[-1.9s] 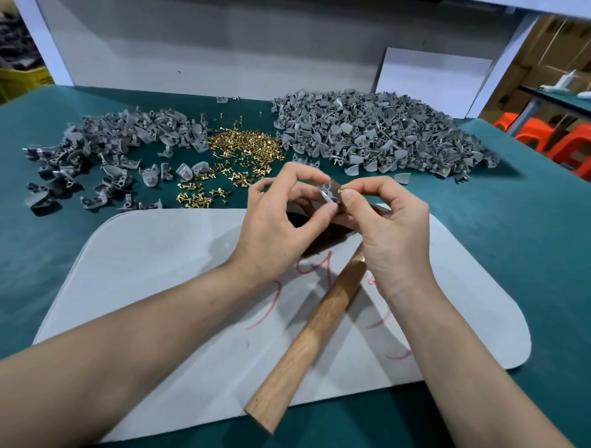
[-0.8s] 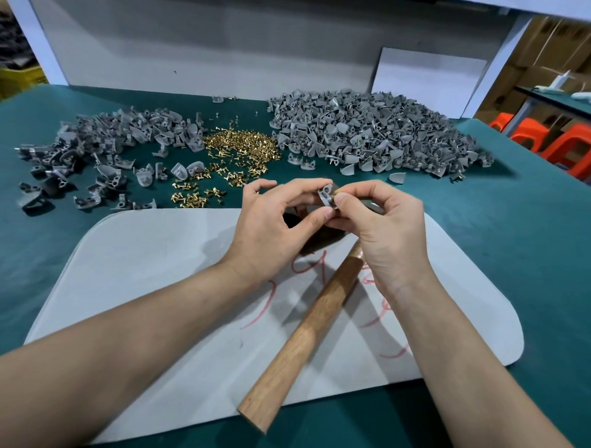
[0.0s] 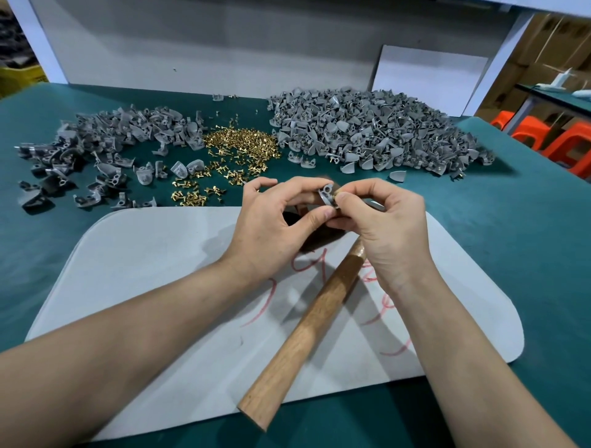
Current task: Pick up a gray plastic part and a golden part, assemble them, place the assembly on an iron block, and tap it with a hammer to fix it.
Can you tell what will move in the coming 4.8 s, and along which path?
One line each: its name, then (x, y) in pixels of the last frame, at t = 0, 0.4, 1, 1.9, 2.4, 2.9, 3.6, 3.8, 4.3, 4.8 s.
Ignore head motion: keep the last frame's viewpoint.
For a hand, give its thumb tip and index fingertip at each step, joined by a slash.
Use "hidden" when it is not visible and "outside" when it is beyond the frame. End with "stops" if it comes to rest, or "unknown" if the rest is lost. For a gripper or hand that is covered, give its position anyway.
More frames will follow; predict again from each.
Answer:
wooden-handled hammer: (319, 314) (319, 314) (319, 314) (319, 314) (319, 314) (319, 314) (319, 314) (319, 314) (319, 314) (351, 316)
gray plastic part: (327, 195) (327, 197) (326, 197) (323, 192) (325, 196) (325, 198) (323, 194) (324, 194) (318, 195) (317, 205)
small golden pin: (334, 196) (334, 197) (333, 198) (333, 196) (332, 198) (332, 196) (332, 194) (332, 194) (322, 195) (316, 204)
left hand: (337, 206)/(336, 179) (337, 208)/(336, 182) (333, 205)/(334, 184) (329, 202)/(334, 179) (331, 203)/(332, 178) (332, 207)/(333, 178) (331, 201)/(332, 176) (330, 200)/(334, 177) (314, 194)/(314, 189) (310, 202)/(308, 207)
right hand: (333, 194)/(334, 196) (333, 199)/(334, 199) (334, 197)/(332, 198) (336, 193)/(331, 194) (333, 196)/(332, 197) (332, 198)/(332, 201) (340, 190)/(327, 195) (339, 191)/(328, 194) (357, 191)/(358, 183) (359, 234)/(370, 249)

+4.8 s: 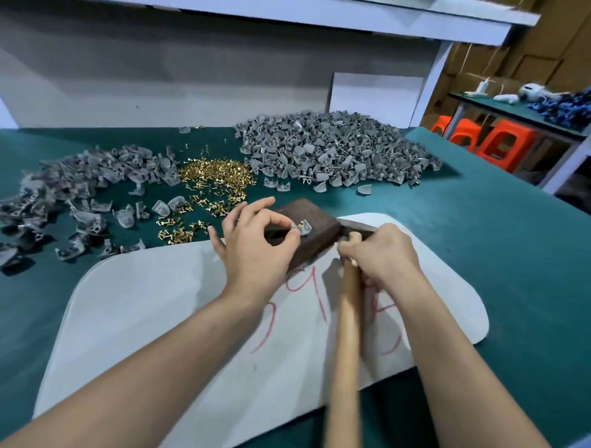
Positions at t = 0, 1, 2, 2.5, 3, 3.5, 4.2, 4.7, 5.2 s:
wooden-handled hammer: (348, 323) (406, 298) (413, 325) (414, 320) (402, 322) (427, 302) (351, 312) (358, 318) (379, 323)
left hand: (296, 225)/(295, 231) (293, 226)/(293, 230) (288, 225)/(291, 228) (288, 222)/(291, 226) (290, 224)/(292, 228) (290, 223)/(293, 228) (296, 223)/(304, 224) (306, 226)/(310, 226) (300, 223)/(303, 228)
right hand: (342, 247)/(353, 260) (313, 178)/(326, 186) (316, 182)/(325, 181) (311, 183)/(319, 187) (301, 194)/(311, 194) (311, 189)/(321, 190) (311, 214)/(314, 227) (312, 215)/(314, 230) (351, 214)/(350, 227)

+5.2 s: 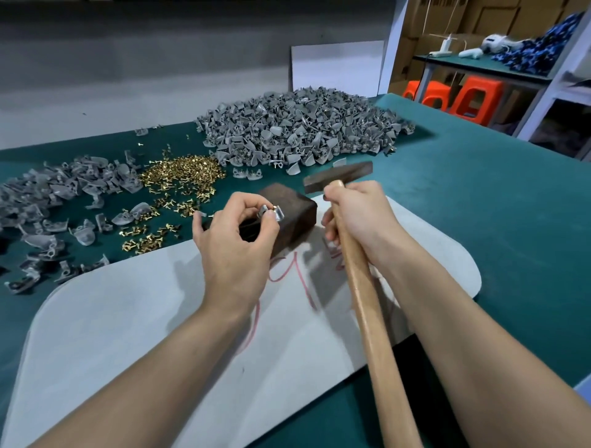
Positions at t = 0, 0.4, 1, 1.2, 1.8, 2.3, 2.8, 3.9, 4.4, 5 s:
gray plastic part: (273, 212) (277, 208) (273, 206) (275, 210) (275, 198) (269, 204) (275, 213) (268, 194) (265, 194) (269, 199)
small golden pin: (274, 212) (277, 206) hidden hidden hidden hidden hidden (272, 197) (278, 186) (278, 202)
left hand: (271, 209)/(273, 214) (270, 205)/(279, 199) (272, 204)/(284, 196) (275, 207)/(288, 197) (273, 199)/(280, 189) (262, 197)/(265, 177) (275, 203)/(277, 193) (264, 200)/(263, 172) (275, 205)/(261, 173) (289, 208)/(270, 181)
right hand: (326, 191)/(326, 205) (351, 187)/(366, 204) (278, 200)/(284, 207) (280, 199)/(280, 206) (282, 191)/(281, 196) (273, 200)/(275, 206) (273, 198)/(272, 204) (274, 199)/(276, 202) (279, 192)/(282, 192) (281, 202)/(282, 206)

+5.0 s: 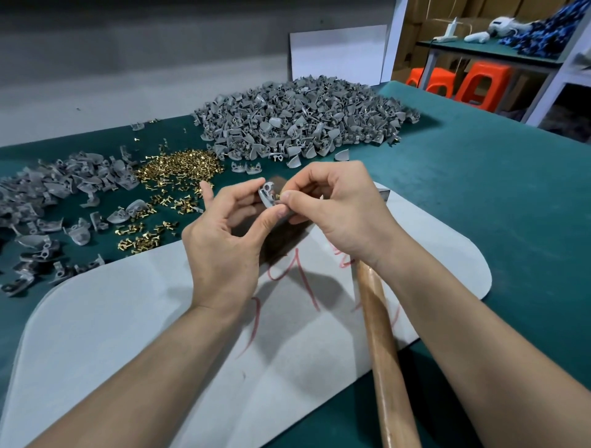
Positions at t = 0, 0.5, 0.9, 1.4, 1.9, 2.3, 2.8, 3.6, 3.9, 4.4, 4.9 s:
gray plastic part: (268, 194) (277, 201) (279, 203) (280, 206) (280, 205) (284, 207) (282, 207) (276, 199) (274, 199) (278, 202) (282, 205)
left hand: (289, 203)/(269, 175) (294, 215)/(278, 189) (295, 218)/(278, 195) (297, 218)/(278, 201) (301, 216)/(281, 196) (302, 220)/(284, 206) (299, 222)/(284, 200) (298, 204)/(277, 188) (295, 205)/(274, 188) (300, 215)/(279, 189) (294, 219)/(277, 199)
right hand: (281, 197)/(282, 202) (289, 205)/(289, 207) (290, 208)/(289, 211) (290, 216)/(293, 216) (291, 217)/(295, 216) (296, 216)/(296, 216) (293, 215)/(293, 216) (290, 198)/(288, 206) (285, 195)/(286, 201) (289, 209)/(291, 211) (293, 213)/(297, 215)

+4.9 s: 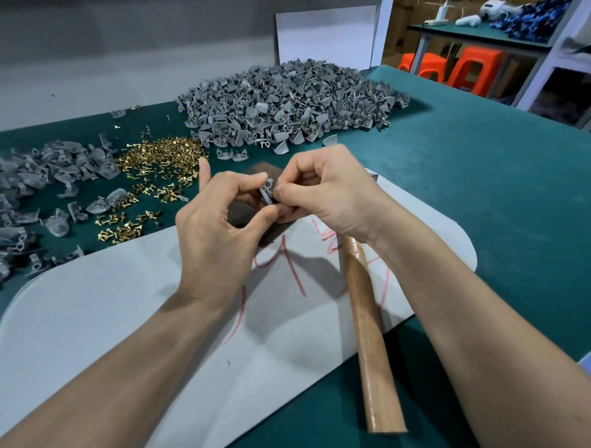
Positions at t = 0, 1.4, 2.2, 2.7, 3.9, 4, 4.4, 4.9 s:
wooden-handled hammer: (362, 293) (362, 293) (407, 241) (370, 232) (382, 223) (372, 263) (383, 230) (386, 200)
left hand: (279, 204)/(261, 185) (261, 193)/(265, 169) (250, 196)/(249, 195) (251, 195)/(249, 203) (246, 195)/(251, 196) stops
right hand: (278, 199)/(281, 200) (269, 188)/(269, 180) (329, 152)/(333, 168) (276, 164)/(299, 169) (278, 136)/(308, 149) (268, 159)/(293, 168) (271, 142)/(291, 157) (275, 111)/(302, 136)

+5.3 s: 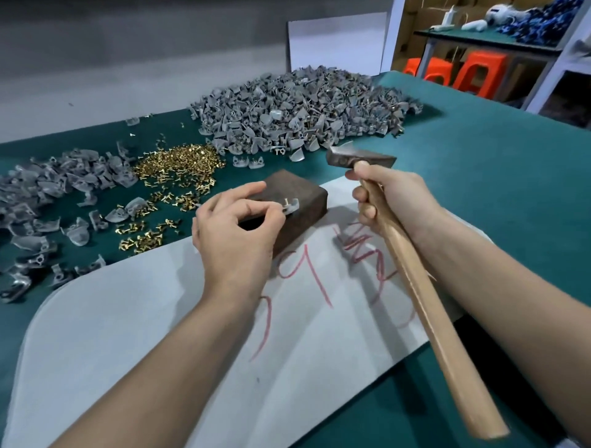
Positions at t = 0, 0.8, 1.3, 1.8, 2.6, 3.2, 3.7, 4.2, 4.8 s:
wooden-handled hammer: (413, 272) (389, 271) (388, 267) (389, 270) (390, 271) (408, 277) stops
gray plastic part: (290, 207) (301, 96) hidden hidden hidden hidden hidden hidden hidden
gray plastic part: hidden hidden hidden hidden (83, 230) (280, 194) (282, 198) (285, 201) (283, 229)
small golden pin: hidden hidden hidden hidden hidden hidden (323, 185) (334, 186) (290, 223)
rusty iron block: (281, 212) (281, 212) (281, 212) (281, 212) (281, 212) (281, 212) (281, 212) (284, 219) (286, 255)
left hand: (275, 203)/(284, 206) (303, 96)/(297, 81) (191, 188)/(196, 180) (172, 181)/(177, 184) (78, 226)/(85, 229) (268, 175)/(281, 163) (318, 175)/(327, 143) (305, 241)/(261, 159) (278, 237)/(276, 228)
right hand: (351, 170)/(347, 178) (342, 188)/(339, 206) (355, 186)/(366, 194) (355, 187)/(365, 192) (355, 188)/(367, 194) (329, 186)/(326, 175) (328, 183)/(326, 177) (336, 183)/(338, 177) (288, 218)/(292, 217)

